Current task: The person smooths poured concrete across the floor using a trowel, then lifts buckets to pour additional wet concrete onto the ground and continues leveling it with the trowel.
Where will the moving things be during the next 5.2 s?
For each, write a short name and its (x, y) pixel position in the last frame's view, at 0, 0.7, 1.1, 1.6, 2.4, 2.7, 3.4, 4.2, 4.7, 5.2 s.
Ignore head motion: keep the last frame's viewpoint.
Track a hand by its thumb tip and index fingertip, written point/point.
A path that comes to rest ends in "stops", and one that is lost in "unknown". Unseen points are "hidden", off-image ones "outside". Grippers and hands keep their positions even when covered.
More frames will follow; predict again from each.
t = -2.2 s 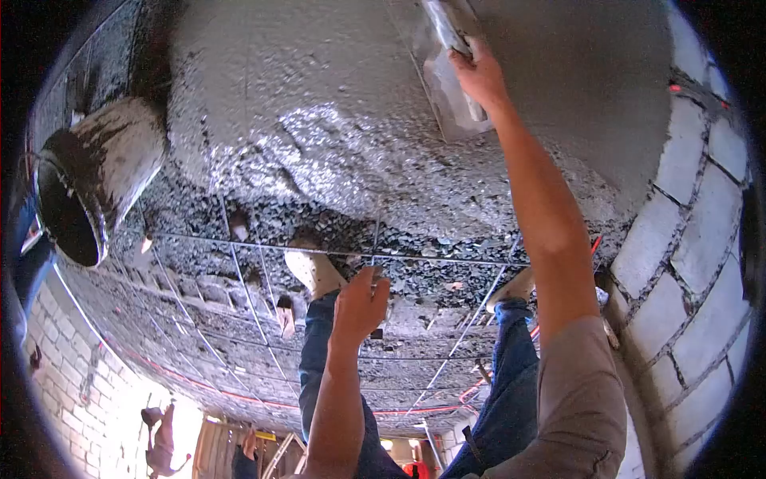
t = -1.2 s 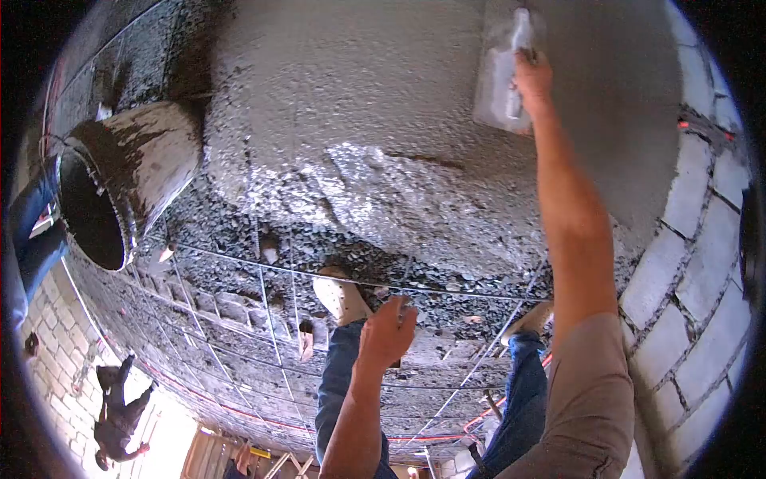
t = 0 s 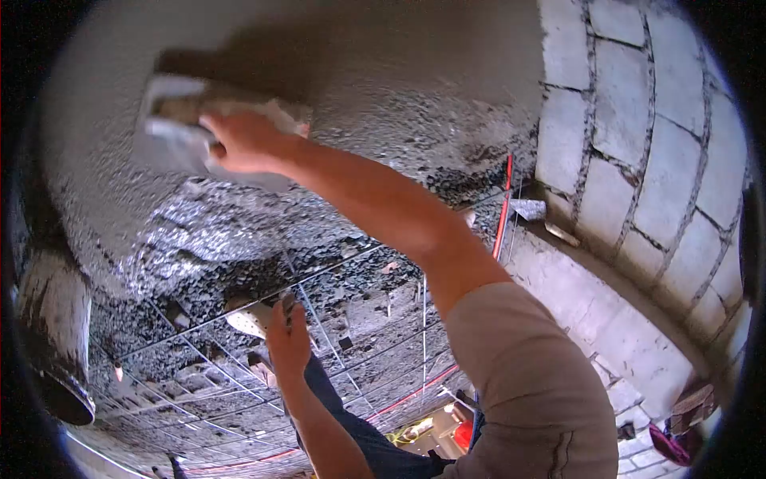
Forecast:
rectangular steel trowel: (221, 132) (465, 113) (359, 122) (461, 126) (506, 118) (454, 127) (503, 72) (505, 48) (481, 9) (521, 26)
left hand: (298, 308)/(289, 300) (338, 291)/(322, 286) (342, 289)/(330, 285) (359, 286)/(343, 284) (439, 290)/(430, 292) (442, 317)/(432, 313) (460, 294)/(454, 292) (462, 265)/(451, 262) (408, 264)/(384, 262) (436, 253)/(419, 253)
right hand: (216, 150)/(212, 128) (477, 100)/(489, 101) (340, 135)/(356, 103) (456, 116)/(469, 101) (511, 104)/(510, 93) (452, 135)/(451, 108) (503, 60)/(507, 51) (507, 47)/(509, 33) (482, 1)/outside (526, 14)/(535, 13)

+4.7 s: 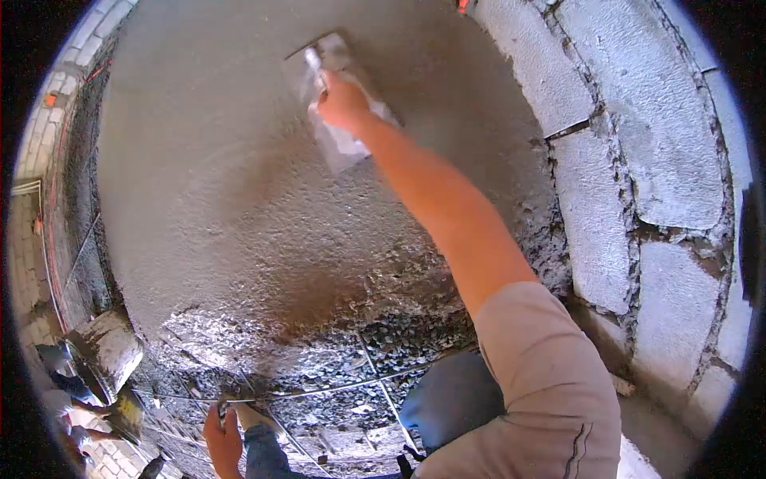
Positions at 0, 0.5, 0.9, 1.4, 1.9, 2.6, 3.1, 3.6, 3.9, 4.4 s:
rectangular steel trowel: (340, 103) (443, 77) (475, 134) (509, 221) (526, 198) (518, 184) (498, 188) (514, 156) (491, 154) (473, 165)
left hand: (228, 412)/(215, 403) (246, 415)/(242, 409) (224, 383)/(217, 368) (209, 378)/(202, 360) (227, 383)/(221, 372) (235, 376)/(231, 368) (235, 376)/(231, 366) (237, 380)/(233, 370) stops
right hand: (324, 96)/(326, 76) (433, 56)/(451, 44) (468, 117)/(491, 107) (514, 212)/(535, 204) (538, 196)/(545, 187) (527, 178)/(532, 170) (498, 184)/(506, 161) (525, 148)/(531, 139) (497, 134)/(500, 124) (472, 143)/(477, 127)

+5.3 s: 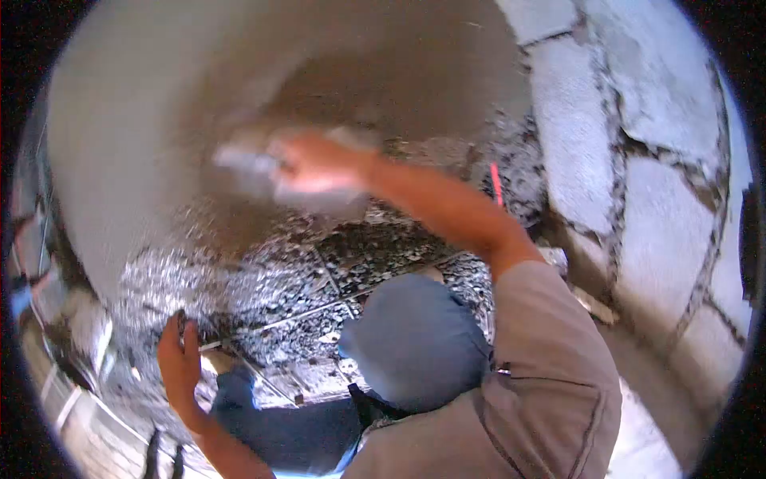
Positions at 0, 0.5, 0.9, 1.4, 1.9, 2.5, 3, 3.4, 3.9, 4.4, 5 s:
rectangular steel trowel: (293, 165) (443, 79) (480, 60) (404, 111) outside (257, 100) (243, 246) (202, 223) (125, 215) (154, 306) (175, 357)
left hand: (188, 327)/(181, 314) (186, 325)/(179, 313) (193, 326)/(186, 315) (194, 315)/(186, 304) (200, 339)/(189, 332) (197, 359)/(182, 343) (196, 367)/(185, 355) (194, 384)/(184, 380) (193, 418)/(179, 405) (197, 411)/(195, 406) (146, 435)/(146, 426)
right hand: (272, 181)/(267, 158) (454, 70)/(459, 53) (491, 50)/(497, 45) (419, 109)/(416, 80) outside (219, 107)/(222, 90) (235, 262)/(219, 251) (194, 243)/(177, 237) (105, 247)/(105, 235) (142, 319)/(140, 312) (157, 373)/(144, 340)

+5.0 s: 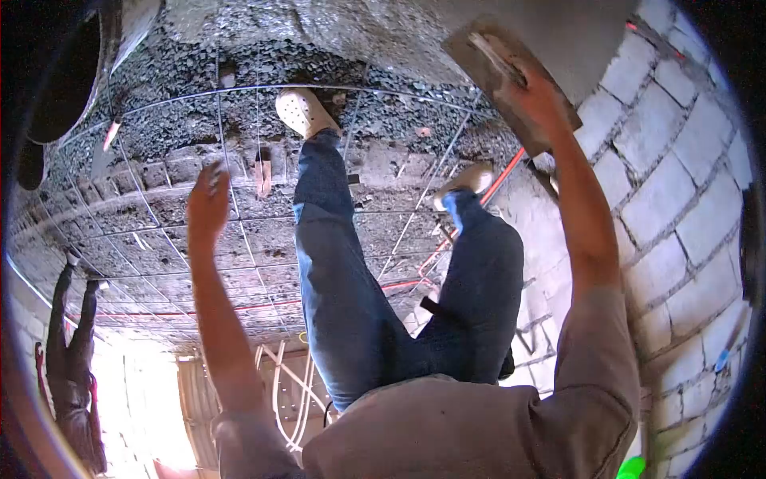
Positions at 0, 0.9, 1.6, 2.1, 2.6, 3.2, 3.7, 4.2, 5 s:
rectangular steel trowel: (511, 86) (495, 216) (474, 226) (449, 215) stops
white cement-stained bucket: (78, 60) (78, 60) (78, 60) (78, 60) (78, 60) (78, 60) hidden (58, 110) (353, 211)
left hand: (228, 175)/(222, 162) (280, 244)/(269, 234) (391, 214)/(374, 206) (354, 224)/(338, 218) (281, 242)/(272, 235) (86, 107)/(107, 92) (82, 89)/(93, 72) (75, 151)/(87, 140) (259, 281)/(251, 267)
right hand: (514, 87)/(519, 66) (491, 210)/(494, 202) (471, 226)/(475, 219) (439, 223)/(442, 225) (476, 231)/(483, 225) (458, 184)/(464, 172) (516, 245)/(521, 235) (533, 275)/(541, 268) (563, 238)/(571, 215)

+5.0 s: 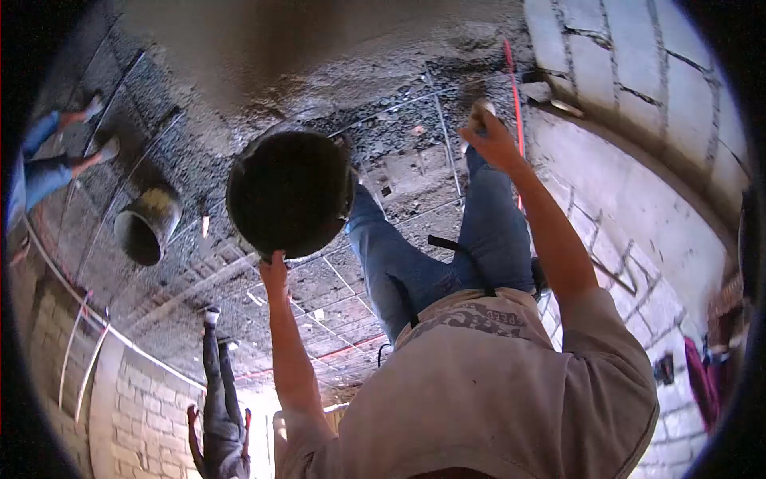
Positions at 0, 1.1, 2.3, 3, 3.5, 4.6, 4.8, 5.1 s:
white cement-stained bucket: (291, 194) (486, 100) (470, 69) (475, 82) (643, 138) (521, 60) (529, 56) (533, 50)
left hand: (276, 252)/(277, 249) (471, 131)/(448, 139) (424, 142)/(426, 152) (412, 128)/(416, 141) (390, 161)/(405, 144) (486, 36)/(483, 42) (494, 30)/(488, 34) (502, 18)/(489, 20)
right hand: (461, 132)/(478, 110) (517, 103)/(518, 112) (491, 80)/(497, 59) (516, 88)/(524, 85) unknown

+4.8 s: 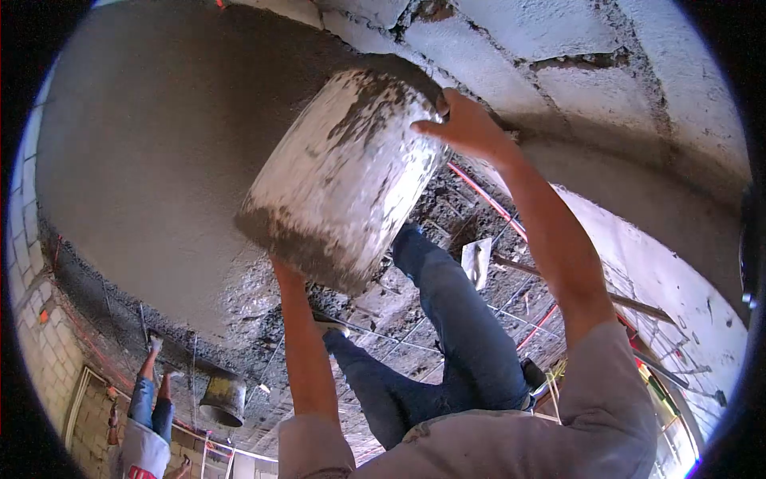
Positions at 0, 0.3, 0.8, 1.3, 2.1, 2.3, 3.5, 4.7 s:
white cement-stained bucket: (347, 177) (349, 157) (342, 148) (331, 152) (326, 146) (319, 152) (212, 428) (198, 437)
left hand: (269, 222)/(284, 206) (252, 212)/(266, 196) (229, 179)/(230, 179) (226, 151)/(206, 162) (246, 151)/(217, 151) (252, 162)/(214, 165) (253, 439)/(252, 427) (313, 430)/(320, 424)
right hand: (416, 128)/(442, 110) (432, 102)/(453, 98) (445, 102)/(458, 102) (436, 133)/(454, 113) (436, 131)/(447, 122) (440, 136)/(446, 123) (160, 456)/(163, 454) (189, 416)/(183, 407)

